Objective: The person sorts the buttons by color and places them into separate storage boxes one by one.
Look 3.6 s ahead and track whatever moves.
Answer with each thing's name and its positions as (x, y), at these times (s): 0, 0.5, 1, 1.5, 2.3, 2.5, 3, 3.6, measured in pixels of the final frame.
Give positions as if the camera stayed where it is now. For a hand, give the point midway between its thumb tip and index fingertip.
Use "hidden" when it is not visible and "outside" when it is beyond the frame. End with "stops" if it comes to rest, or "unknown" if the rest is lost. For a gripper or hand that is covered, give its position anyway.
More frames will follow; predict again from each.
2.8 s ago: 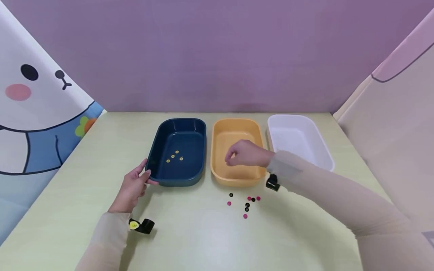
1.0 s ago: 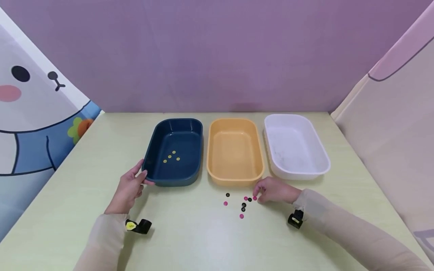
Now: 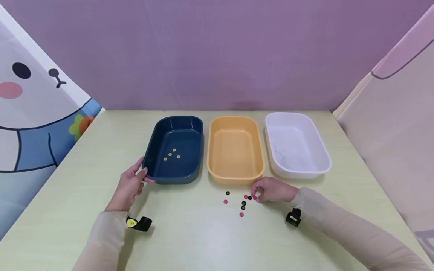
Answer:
pink button: (255, 197) (255, 198) (256, 197) (258, 200) (259, 198) (259, 195) (262, 190) (258, 173)
right hand: (254, 201) (254, 201) (256, 201) (258, 201) (260, 199) (261, 196) (264, 190) (260, 173)

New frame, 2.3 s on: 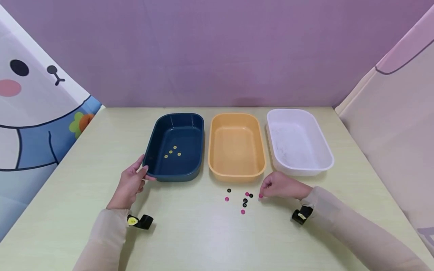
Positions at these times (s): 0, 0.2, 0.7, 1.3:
pink button: (260, 196) (261, 193) (264, 188) (260, 171)
right hand: (261, 196) (262, 194) (265, 188) (262, 171)

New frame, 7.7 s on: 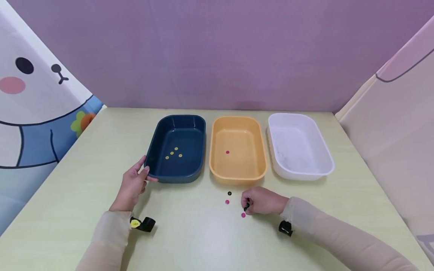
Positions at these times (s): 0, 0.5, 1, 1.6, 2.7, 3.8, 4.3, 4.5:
black button: (245, 209) (246, 206) (246, 179) (239, 156) (230, 143) (289, 143) (284, 149) (282, 150)
right hand: (245, 213) (246, 207) (247, 179) (240, 157) (230, 143) (290, 145) (289, 149) (287, 146)

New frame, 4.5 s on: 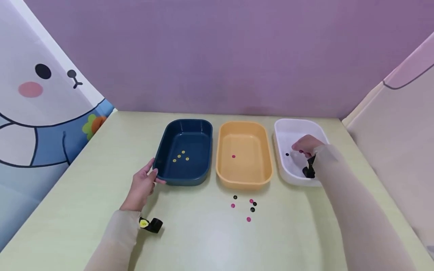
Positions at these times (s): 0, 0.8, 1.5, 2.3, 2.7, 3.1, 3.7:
right hand: (293, 151) (267, 151) (248, 195) (248, 217) (247, 220) (247, 221) unknown

